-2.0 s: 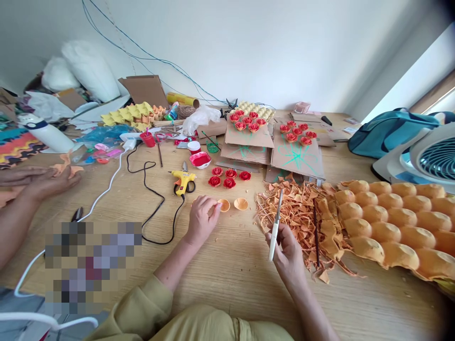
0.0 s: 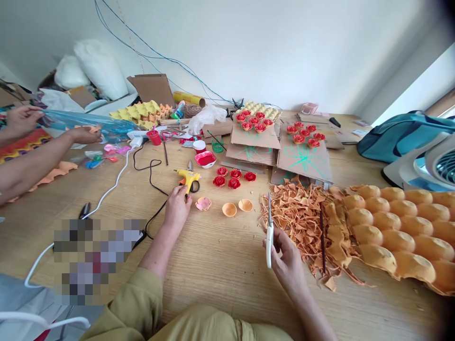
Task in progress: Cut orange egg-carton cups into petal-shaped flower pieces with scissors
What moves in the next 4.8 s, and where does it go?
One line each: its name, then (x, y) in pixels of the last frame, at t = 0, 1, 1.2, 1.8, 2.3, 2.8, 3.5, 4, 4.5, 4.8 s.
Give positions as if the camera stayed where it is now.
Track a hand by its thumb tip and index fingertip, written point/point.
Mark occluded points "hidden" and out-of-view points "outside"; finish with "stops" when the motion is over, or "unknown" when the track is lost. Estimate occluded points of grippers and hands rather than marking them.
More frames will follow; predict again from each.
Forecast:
white-handled scissors: (270, 229) (269, 229) (269, 229) (275, 227) (278, 228) (285, 226) (283, 226) (284, 226) (265, 235) (258, 241)
orange egg-carton cup: (229, 209) (230, 209) (230, 209) (253, 237) (251, 230) (255, 254) (227, 202) (222, 192) (237, 209) (238, 213)
orange egg-carton cup: (229, 211) (230, 211) (230, 211) (254, 239) (259, 236) (264, 230) (229, 217) (230, 211) stops
left hand: (188, 196)/(191, 186) (232, 215)/(233, 203) (234, 215)/(236, 202) (258, 250)/(260, 231) (248, 237)/(251, 222) (250, 263)/(262, 246) (231, 222)/(234, 212) (228, 212)/(231, 199) (231, 212)/(230, 212) (231, 214)/(230, 214)
right hand: (265, 240)/(267, 246) (264, 240)/(265, 243) (264, 240)/(264, 240) (261, 242)/(263, 233) (262, 239)/(265, 232) (270, 233)/(271, 228) (271, 234)/(271, 229) (271, 234)/(271, 231) (260, 245)/(259, 244) (253, 252)/(258, 260)

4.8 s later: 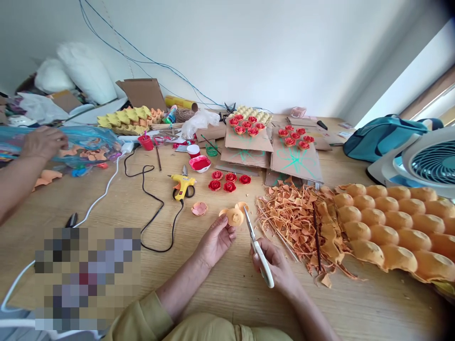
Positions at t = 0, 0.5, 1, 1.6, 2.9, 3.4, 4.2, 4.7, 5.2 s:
white-handled scissors: (256, 243) (261, 247) (266, 256) (270, 237) (262, 247) (262, 250) stops
orange egg-carton cup: (235, 217) (243, 224) (245, 224) (250, 210) (243, 210) (244, 212) (246, 214) (248, 217) (250, 216)
left hand: (228, 217)/(226, 218) (237, 230)/(237, 227) (238, 231)/(237, 227) (244, 215)/(242, 215) (239, 214)/(238, 216) (240, 216)/(239, 217) (244, 222)/(245, 222) (248, 224)/(248, 224) (250, 222)/(250, 224)
right hand: (252, 255)/(256, 262) (260, 255)/(258, 265) (263, 264)/(261, 272) (264, 248)/(265, 255) (257, 256)/(263, 267) (258, 258)/(263, 269) (259, 261)/(261, 269) stops

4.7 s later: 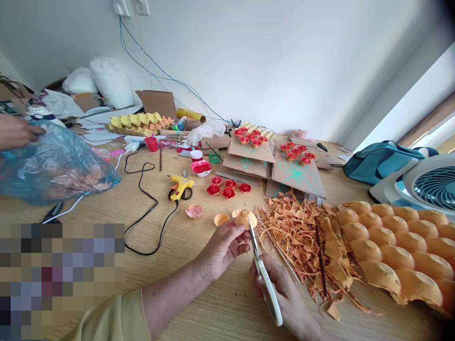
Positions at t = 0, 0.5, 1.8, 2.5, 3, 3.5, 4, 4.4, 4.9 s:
orange egg-carton cup: (246, 220) (249, 219) (254, 215) (255, 218) (256, 216) (257, 217) (251, 220) stops
left hand: (247, 227)/(246, 228) (249, 224)/(249, 228) (256, 222)/(257, 223) (260, 223)/(259, 224) (259, 224)/(260, 225) (260, 224)/(261, 225) (267, 229)/(258, 233) (266, 229)/(259, 236) (265, 229)/(258, 238)
right hand: (256, 274)/(257, 285) (260, 273)/(260, 287) (260, 269)/(266, 280) (260, 267)/(266, 280) (261, 267)/(264, 280) (261, 268)/(265, 281) (255, 271)/(266, 286) (255, 273)/(266, 289) (253, 275)/(269, 290)

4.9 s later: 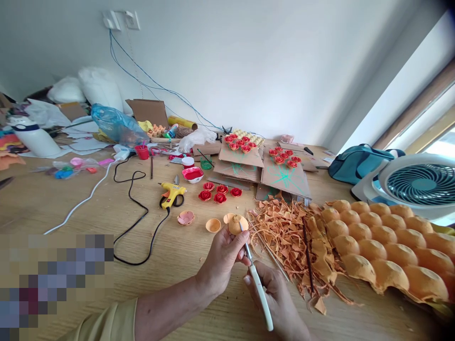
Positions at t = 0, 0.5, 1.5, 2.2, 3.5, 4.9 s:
white-handled scissors: (252, 270) (254, 265) (244, 252) (237, 243) (281, 238) (284, 238)
orange egg-carton cup: (237, 225) (242, 222) (247, 222) (246, 230) (260, 244) (259, 241)
left hand: (252, 230)/(246, 240) (252, 231)/(248, 235) (249, 228)/(250, 228) (252, 234)/(253, 233) (258, 242)/(256, 248) (258, 243)/(257, 241)
right hand: (243, 276)/(259, 291) (245, 272)/(257, 286) (267, 257)/(251, 259) (251, 265)/(248, 250) (270, 246)/(269, 238) (268, 249)/(269, 240)

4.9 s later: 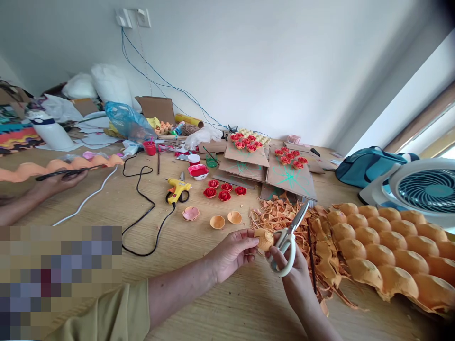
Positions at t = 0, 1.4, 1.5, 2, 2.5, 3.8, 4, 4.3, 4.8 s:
white-handled scissors: (289, 238) (258, 256) (259, 257) (260, 257) (261, 258) (260, 262) (261, 263) (261, 263) (259, 267)
orange egg-carton cup: (263, 240) (246, 208) (248, 210) (251, 215) (252, 217) (251, 218) stops
left hand: (262, 242)/(261, 240) (246, 213)/(242, 215) (247, 215)/(243, 218) (251, 220)/(248, 224) (252, 221)/(251, 225) (255, 224)/(254, 223) (255, 225)/(255, 224) (256, 225)/(253, 227) (264, 234)/(258, 228)
right hand: (271, 248)/(273, 239) (255, 266)/(252, 274) (255, 267)/(252, 275) (256, 268)/(254, 274) (257, 268)/(253, 276) (256, 271)/(254, 282) (256, 273)/(253, 281) (256, 273)/(254, 283) (254, 276)/(253, 287)

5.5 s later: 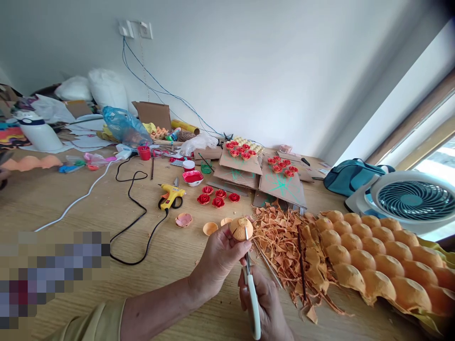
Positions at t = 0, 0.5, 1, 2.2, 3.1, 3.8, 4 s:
orange egg-carton cup: (241, 229) (240, 229) (239, 214) (243, 224) (243, 224) (246, 222) (239, 215)
left hand: (255, 242)/(250, 236) (253, 240)/(246, 239) (242, 223)/(238, 228) (249, 233)/(243, 235) (250, 234)/(247, 233) (249, 232)/(247, 232) (239, 223)/(240, 220)

